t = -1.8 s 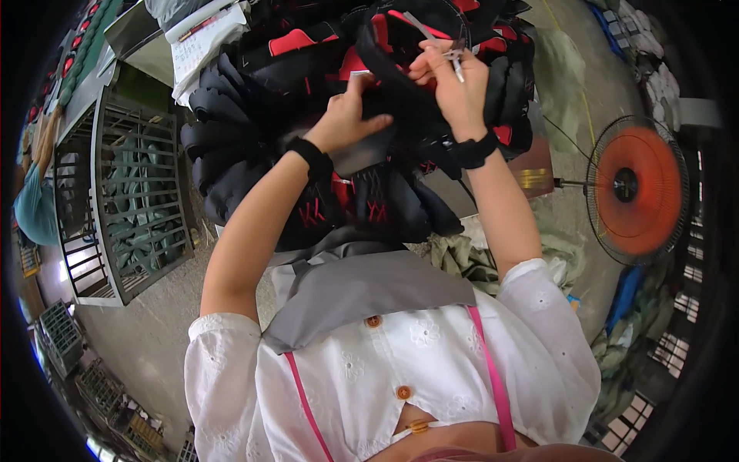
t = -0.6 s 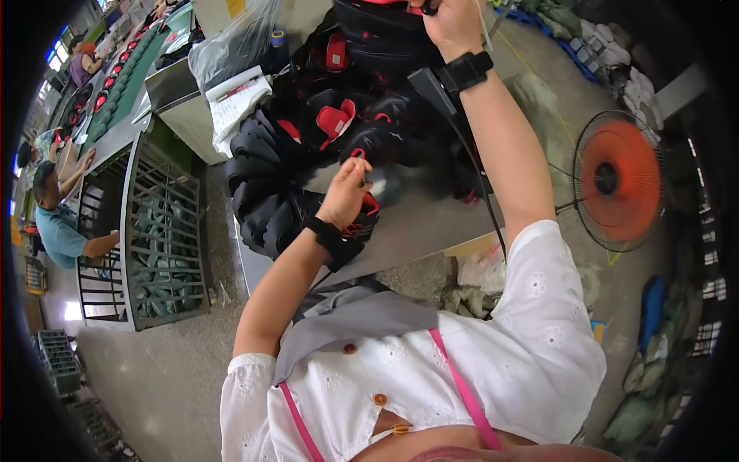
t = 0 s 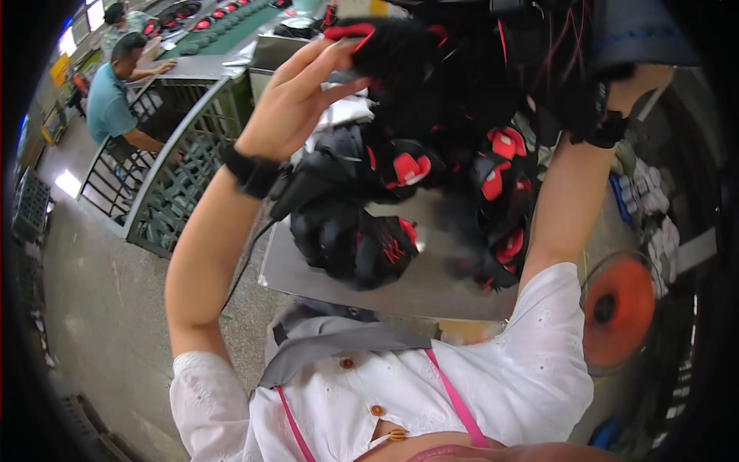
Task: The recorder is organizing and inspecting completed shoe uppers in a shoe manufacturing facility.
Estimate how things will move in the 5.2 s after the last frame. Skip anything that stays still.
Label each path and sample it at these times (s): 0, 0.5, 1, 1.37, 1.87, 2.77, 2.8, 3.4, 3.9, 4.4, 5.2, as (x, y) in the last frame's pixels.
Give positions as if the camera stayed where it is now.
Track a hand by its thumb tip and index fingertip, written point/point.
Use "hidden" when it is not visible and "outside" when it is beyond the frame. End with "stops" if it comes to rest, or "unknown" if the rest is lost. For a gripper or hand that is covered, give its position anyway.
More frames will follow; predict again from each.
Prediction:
strung bundle of black and red shoe uppers: (468, 64) (143, 223) (121, 261) (97, 241) (67, 279) (57, 244) (55, 243) (40, 207) (41, 169) (54, 134) (100, 78)
small metal snips with dark handles: (388, 69) (259, 61) (135, 116) (91, 124) (36, 228) (40, 260) (39, 259) (41, 191) (41, 164) (57, 126) hidden
white tie string: (405, 87) (191, 76) (109, 126) (93, 123) (43, 227) (48, 259) (47, 256) (36, 199) (33, 171) (51, 130) (106, 63)
left hand: (323, 53)/(339, 57) (87, 272)/(97, 281) (84, 300)/(93, 300) (75, 316)/(81, 316) (72, 331)/(72, 338) (52, 261)/(54, 261) (52, 257)/(53, 257) (37, 200)/(38, 204) (38, 170)/(38, 172) (55, 127)/(55, 130) (87, 92)/(86, 93)
right hand: outside (240, 57)/(239, 60) (121, 113)/(126, 116) (83, 133)/(86, 134) (38, 242)/(39, 241) (40, 263)/(40, 263) (39, 261)/(39, 261) (41, 195)/(40, 191) (39, 166)/(39, 169) (55, 128)/(56, 131) (105, 56)/(105, 58)

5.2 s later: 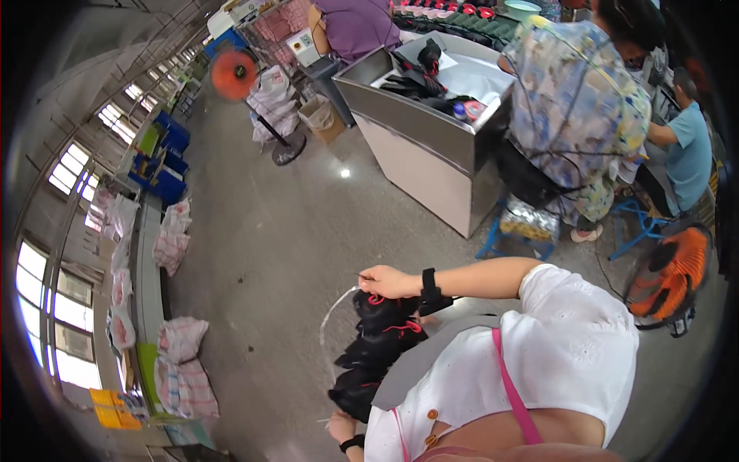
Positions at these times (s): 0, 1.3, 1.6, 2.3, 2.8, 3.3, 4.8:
strung bundle of black and red shoe uppers: (375, 346) (425, 81) (397, 85) (409, 80) stops
small metal snips with dark handles: hidden hidden hidden hidden (403, 97) (382, 238) outside
white tie string: (333, 310) (438, 97) (388, 66) (334, 72) (373, 77) (382, 118) outside
left hand: (344, 414)/(340, 417) (420, 80)/(421, 81) (390, 76)/(389, 79) (299, 57)/(306, 56) (335, 63)/(342, 63) (359, 220)/(391, 233) (597, 454)/(592, 450)
right hand: (361, 286)/(368, 290) (441, 76)/(443, 76) (407, 72)/(407, 65) (359, 87)/(365, 89) (401, 95)/(394, 99) (380, 228)/(378, 226) outside

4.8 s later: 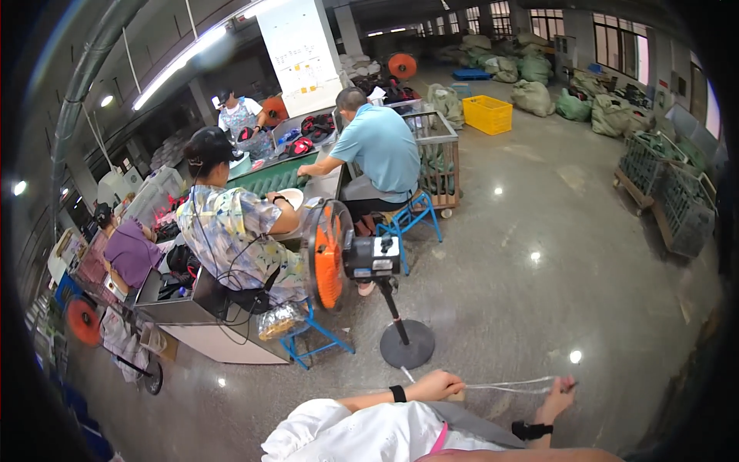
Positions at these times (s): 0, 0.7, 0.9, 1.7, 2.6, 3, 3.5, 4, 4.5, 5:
small metal snips with dark handles: (569, 386) (546, 244) (546, 198) (499, 128) (470, 106) (451, 92) (431, 98) (406, 91) hidden hidden
white tie string: (502, 386) (528, 239) (540, 200) (494, 128) (469, 109) (451, 91) (427, 93) (409, 100) (395, 102) (387, 94)
left hand: (463, 387)/(457, 390) (520, 224)/(524, 232) (539, 199)/(539, 207) (494, 129)/(492, 125) (468, 109)/(468, 110) (451, 88)/(451, 89) (422, 92)/(421, 92) (405, 99)/(402, 100) (390, 101)/(383, 101) (387, 94)/(378, 92)
right hand: (561, 381)/(568, 378) (543, 246)/(541, 247) (538, 200)/(538, 203) (497, 130)/(495, 132) (471, 106)/(471, 108) (451, 95)/(451, 95) (429, 98)/(430, 101) (407, 92)/(405, 91) (387, 98)/(383, 99) (384, 94)/(382, 94)

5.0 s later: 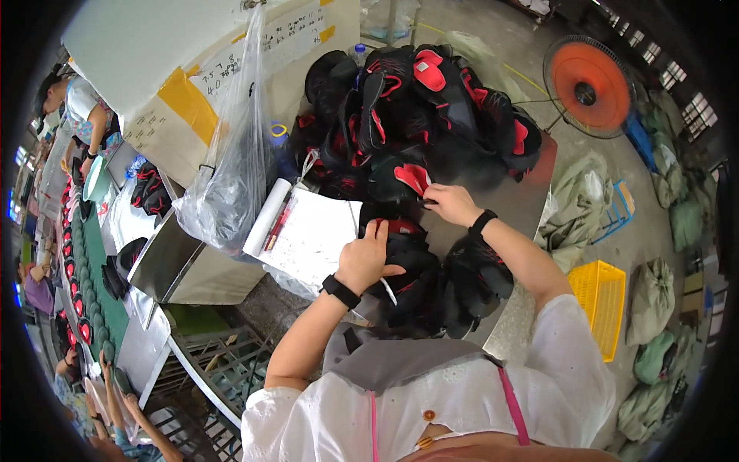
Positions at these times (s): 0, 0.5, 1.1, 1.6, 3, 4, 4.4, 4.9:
nested stack of black and red shoe uppers: (421, 277) (431, 279) (433, 279) (439, 273) (427, 307) (216, 333) (151, 339) (100, 265)
left hand: (400, 270)/(382, 222) (407, 271)/(398, 218) (400, 277)/(401, 226) (391, 278)/(399, 232) (389, 304)/(398, 274) (176, 371)/(147, 362) (134, 369)/(114, 363) (75, 285)/(60, 269)
right hand: (430, 206)/(428, 199) (421, 241)/(418, 231) (483, 234)/(474, 205) (500, 261)/(492, 241) (488, 326)/(499, 306) (300, 308)/(316, 253) (187, 318)/(196, 279) (129, 244)/(142, 228)

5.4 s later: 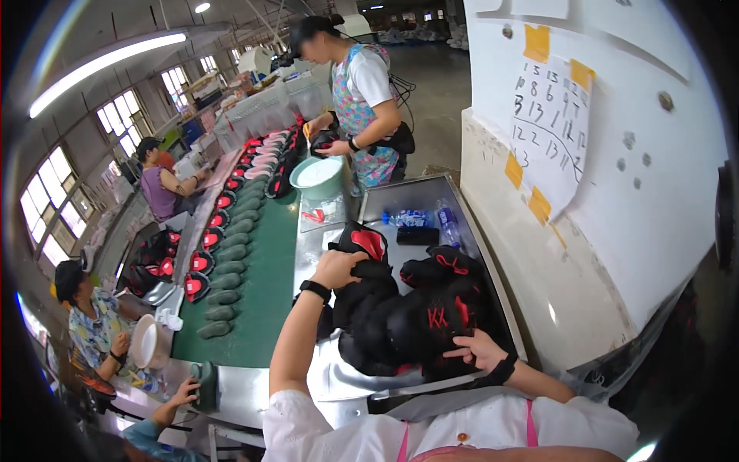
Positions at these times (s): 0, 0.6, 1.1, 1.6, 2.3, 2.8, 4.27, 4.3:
nested stack of black and red shoe uppers: (387, 318) (410, 321) (401, 330) (409, 342) (413, 340) (416, 340) (406, 337) (406, 337)
white tie string: hidden hidden (351, 350) (392, 339) (360, 320) (370, 313) (325, 441) (331, 439)
left hand: (361, 281)/(366, 258) (404, 260)/(402, 246) (370, 309)/(354, 290) (387, 349)/(382, 323) (370, 328)/(351, 319) (379, 321)/(375, 328) (378, 449)/outside (395, 442)/outside
right hand: (454, 338)/(453, 331) (468, 353)/(472, 343) (473, 351)/(474, 341) (451, 346)/(452, 326) (467, 368)/(462, 345) (486, 367)/(487, 354) (488, 345)/(482, 344) (489, 344)/(483, 344)

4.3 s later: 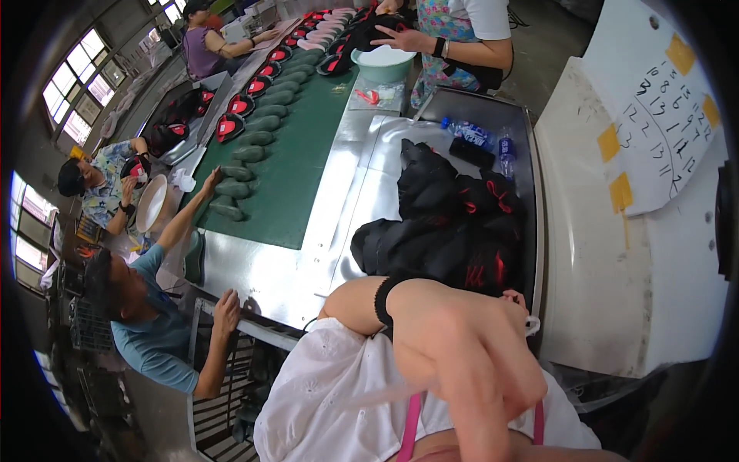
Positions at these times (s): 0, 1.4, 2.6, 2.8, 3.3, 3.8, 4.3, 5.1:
white tie string: (387, 396) hidden hidden hidden hidden (462, 304) (459, 312) (453, 306)
left hand: (478, 416)/(443, 445) (429, 315)/(438, 313) (430, 288)/(438, 285) (428, 288)/(435, 285) (428, 294)/(435, 290) (426, 313)/(434, 308) (431, 311)/(430, 305) (425, 312)/(434, 300)
right hand: (509, 297)/(503, 293) (472, 319)/(470, 309) (474, 315)/(473, 304) (474, 314)/(473, 302) (477, 307)/(478, 293) (468, 313)/(473, 305) (465, 312)/(474, 307) (469, 316)/(470, 301)

